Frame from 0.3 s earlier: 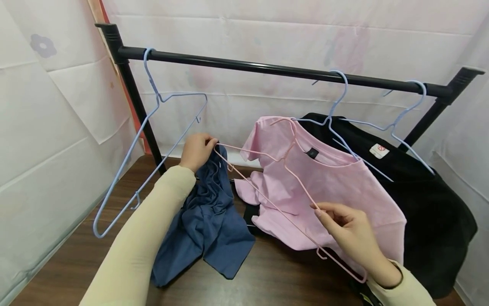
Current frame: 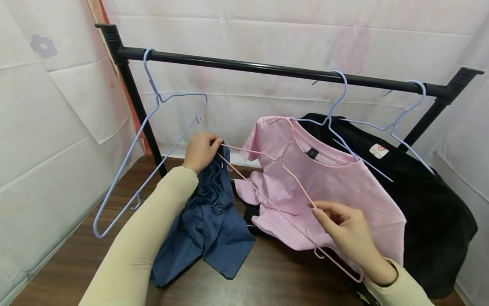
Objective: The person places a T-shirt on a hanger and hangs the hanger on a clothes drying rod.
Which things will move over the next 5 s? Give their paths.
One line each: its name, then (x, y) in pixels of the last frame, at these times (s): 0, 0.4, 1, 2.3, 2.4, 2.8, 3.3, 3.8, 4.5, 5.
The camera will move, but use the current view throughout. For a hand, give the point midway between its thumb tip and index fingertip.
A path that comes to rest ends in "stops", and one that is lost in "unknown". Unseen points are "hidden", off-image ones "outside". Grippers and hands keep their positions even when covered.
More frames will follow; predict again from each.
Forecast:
pink wire hanger: (281, 174) (280, 173) (282, 175) (275, 168) (275, 168) (271, 165) (269, 163) (273, 159) (272, 158) (269, 163)
dark blue T-shirt: (205, 217) (205, 217) (206, 217) (210, 216) (210, 216) (213, 214) (214, 214) stops
left hand: (215, 141) (219, 140) (217, 139) (234, 138) (236, 139) (240, 139) (245, 138) (239, 132) (240, 131) (236, 131)
right hand: (306, 211) (305, 208) (307, 212) (293, 200) (292, 199) (286, 196) (283, 196) (289, 192) (283, 193) (287, 198)

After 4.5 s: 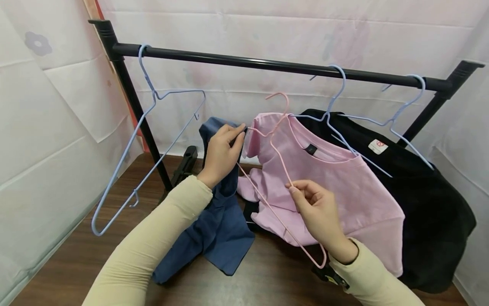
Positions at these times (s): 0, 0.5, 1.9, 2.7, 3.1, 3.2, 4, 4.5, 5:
pink wire hanger: (270, 155) (267, 160) (273, 157) (270, 156) (262, 159) stops
dark blue T-shirt: (215, 208) (215, 210) (208, 207) stops
left hand: (238, 128) (234, 128) (234, 129) (234, 131) (243, 139) (246, 143) (250, 148) (246, 144) (244, 143)
right hand: (282, 190) (285, 195) (296, 193) (291, 190) (284, 191) stops

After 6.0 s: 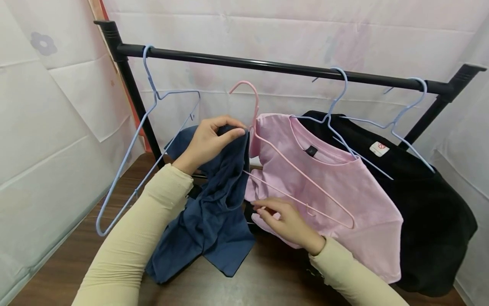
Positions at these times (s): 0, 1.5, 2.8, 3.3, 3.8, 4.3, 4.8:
pink wire hanger: (256, 146) (241, 144) (228, 139) (226, 140) (224, 140) (230, 144) (240, 149)
dark blue T-shirt: (210, 204) (216, 203) (223, 201) (225, 199) (226, 200) (229, 199) (231, 201)
left hand: (238, 130) (224, 133) (212, 129) (210, 134) (208, 133) (216, 139) (226, 144)
right hand: (248, 209) (267, 220) (298, 214) (306, 211) (310, 207) (311, 200) (301, 191)

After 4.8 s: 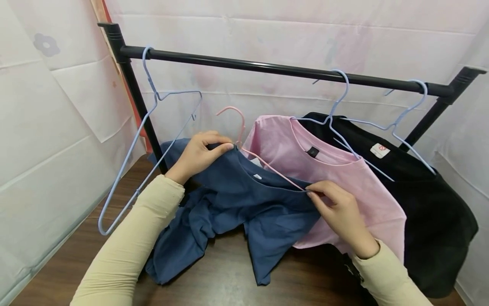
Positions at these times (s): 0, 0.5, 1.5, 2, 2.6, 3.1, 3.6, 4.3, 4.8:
pink wire hanger: (241, 151) (250, 154) (243, 149) (250, 151) (252, 149) (257, 139) (259, 133) (257, 126) (255, 127)
dark blue T-shirt: (231, 204) (232, 205) (233, 204) (233, 204) (235, 205) (237, 203) (241, 200) (241, 196) (243, 197)
left hand: (226, 146) (235, 148) (230, 145) (236, 144) (224, 142) (214, 134) (216, 128) (204, 123) (209, 125)
right hand: (302, 194) (288, 189) (294, 189) (287, 183) (291, 180) (298, 173) (296, 161) (302, 170) (305, 175)

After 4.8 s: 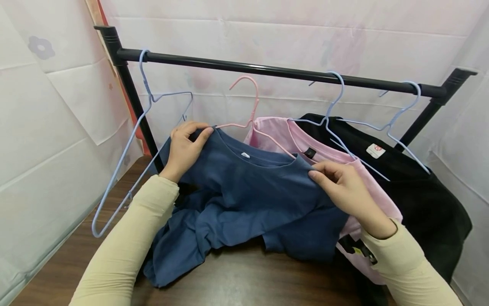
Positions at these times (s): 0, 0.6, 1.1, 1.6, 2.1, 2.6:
pink wire hanger: (251, 129) (249, 117) (270, 88) (259, 104) (246, 114) (244, 116)
dark blue T-shirt: (241, 199) (244, 198) (249, 181) (248, 197) (244, 203) (237, 201)
left hand: (205, 127) (210, 113) (222, 124) (227, 161) (228, 198) unknown
right hand: (302, 176) (291, 178) (300, 154) (286, 169) (267, 180) unknown

